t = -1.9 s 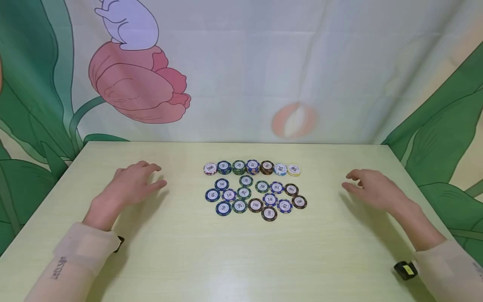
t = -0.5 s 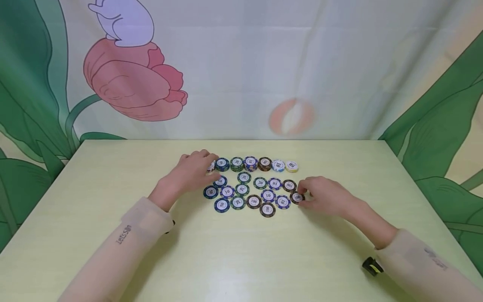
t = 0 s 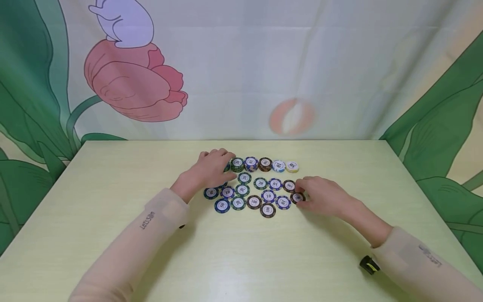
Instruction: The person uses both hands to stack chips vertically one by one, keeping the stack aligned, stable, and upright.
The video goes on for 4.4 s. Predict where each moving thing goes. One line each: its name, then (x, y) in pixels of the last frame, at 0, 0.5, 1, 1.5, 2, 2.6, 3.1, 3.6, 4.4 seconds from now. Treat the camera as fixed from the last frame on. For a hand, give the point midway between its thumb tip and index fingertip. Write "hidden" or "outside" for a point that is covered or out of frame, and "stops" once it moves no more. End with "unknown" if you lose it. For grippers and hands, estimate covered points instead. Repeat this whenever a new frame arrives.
brown poker chip: (298, 198) (298, 198) (298, 198) (297, 198) (298, 198) (296, 193) (282, 177) (271, 166) (266, 164)
left hand: (231, 163) (240, 159) (246, 162) (250, 161) (255, 162) stops
right hand: (286, 195) (286, 194) (286, 193) (286, 193) (287, 193) (286, 190) (273, 175) (264, 167) (263, 165)

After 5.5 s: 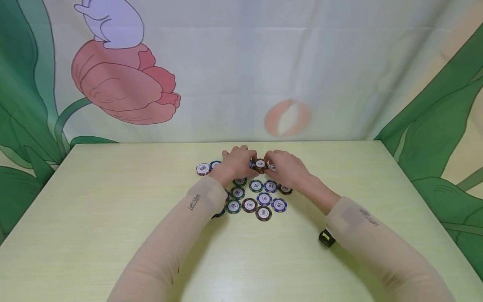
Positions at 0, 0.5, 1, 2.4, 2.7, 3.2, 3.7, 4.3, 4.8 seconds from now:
brown poker chip: (285, 190) (285, 190) (286, 187) (274, 171) (269, 168) (264, 165) (261, 164) stops
right hand: (259, 166) (271, 179) (276, 185) (266, 171) (261, 167) (257, 166) stops

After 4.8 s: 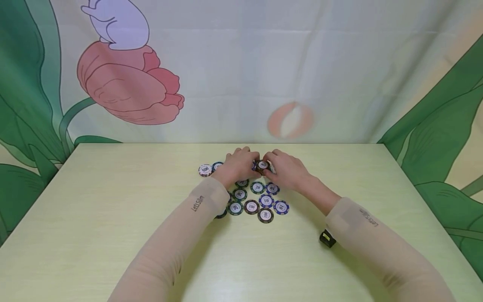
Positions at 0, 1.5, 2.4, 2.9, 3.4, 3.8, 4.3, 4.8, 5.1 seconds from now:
brown poker chip: (266, 216) (266, 217) (267, 202) (269, 177) (268, 168) (266, 166) stops
right hand: (257, 165) (258, 212) (259, 197) (260, 175) (260, 167) stops

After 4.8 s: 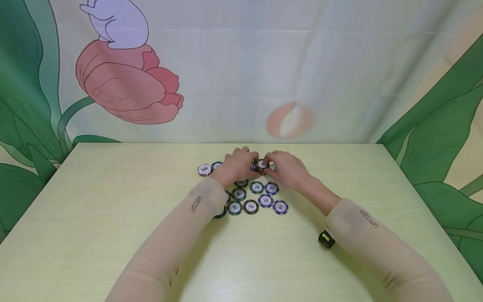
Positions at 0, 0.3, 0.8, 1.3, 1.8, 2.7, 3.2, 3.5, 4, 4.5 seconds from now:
brown poker chip: (251, 206) (251, 206) (251, 206) (251, 206) (251, 206) (261, 185) (268, 167) (266, 166) (264, 164) (262, 164)
left hand: (252, 167) (251, 167) (251, 167) (247, 164) (241, 165) (251, 166) stops
right hand: (257, 166) (258, 166) (252, 187) (245, 200) (246, 203) (256, 183) (261, 167) (259, 166) stops

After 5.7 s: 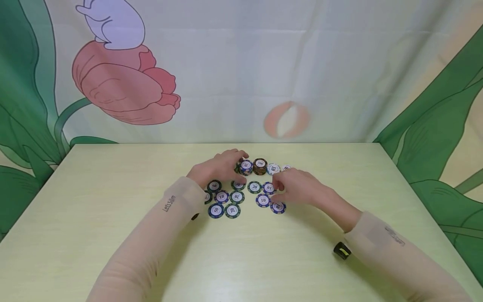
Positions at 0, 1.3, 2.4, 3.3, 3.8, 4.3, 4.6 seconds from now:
purple poker chip: (278, 207) (278, 207) (254, 177) (247, 170) (247, 167) stops
right hand: (265, 192) (270, 202) (248, 175) (242, 169) stops

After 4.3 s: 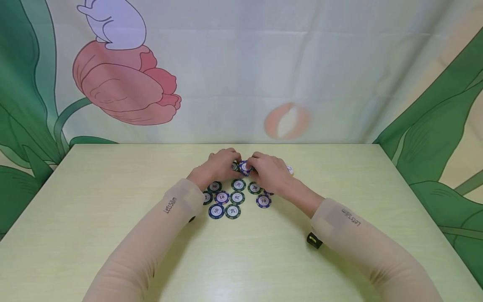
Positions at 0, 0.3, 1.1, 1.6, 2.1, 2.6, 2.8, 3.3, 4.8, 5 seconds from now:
purple poker chip: (269, 193) (269, 193) (269, 193) (270, 188) (270, 188) (270, 189) (267, 185) (256, 177) (247, 166) (246, 165)
right hand: (243, 169) (243, 168) (252, 175) (263, 186) (264, 186) (266, 188) (262, 185) (252, 176) (245, 168) (244, 168)

